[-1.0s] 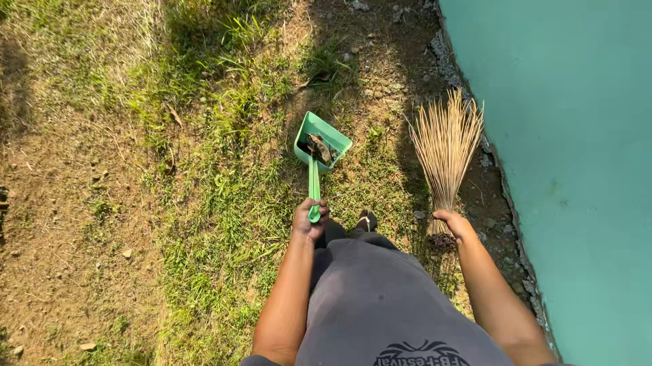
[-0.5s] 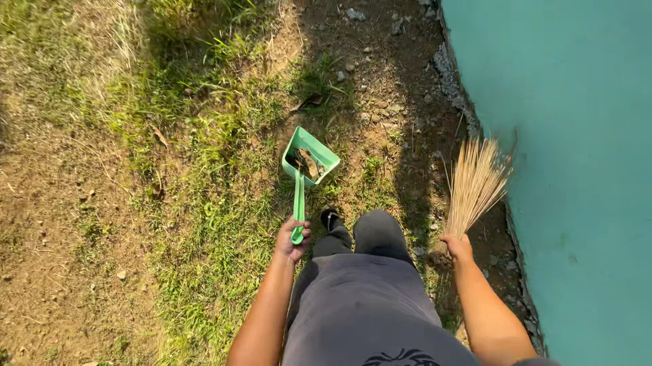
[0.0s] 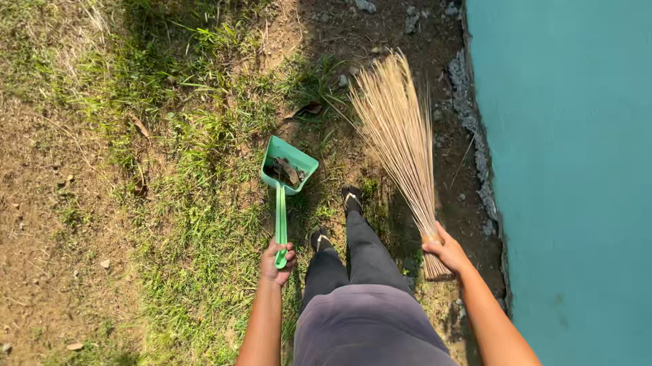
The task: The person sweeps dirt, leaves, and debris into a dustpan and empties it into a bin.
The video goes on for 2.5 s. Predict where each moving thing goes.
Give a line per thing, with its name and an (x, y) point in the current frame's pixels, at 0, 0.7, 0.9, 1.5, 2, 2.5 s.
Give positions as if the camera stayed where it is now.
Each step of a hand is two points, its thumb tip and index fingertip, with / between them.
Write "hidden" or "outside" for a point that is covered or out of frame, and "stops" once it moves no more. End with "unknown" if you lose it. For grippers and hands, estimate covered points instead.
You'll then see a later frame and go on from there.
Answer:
green long-handled dustpan: (287, 170) (262, 162) (260, 163) (253, 163) (170, 205) (119, 280)
straw stick broom: (405, 163) (339, 152) (331, 117) (312, 134) (285, 144) (167, 223)
long dry brown leaf: (305, 111) (291, 117) (287, 119) (238, 154) (201, 170) (64, 268)
left hand: (283, 245)/(282, 232) (249, 168)/(252, 170) (246, 161)/(250, 164) (242, 162)/(244, 163) (204, 265)/(210, 257) (163, 317)/(169, 309)
right hand: (423, 244)/(436, 219) (412, 192)/(398, 160) (359, 159)/(360, 147) (343, 174)/(339, 157) (336, 183)/(330, 156) (216, 234)/(215, 215)

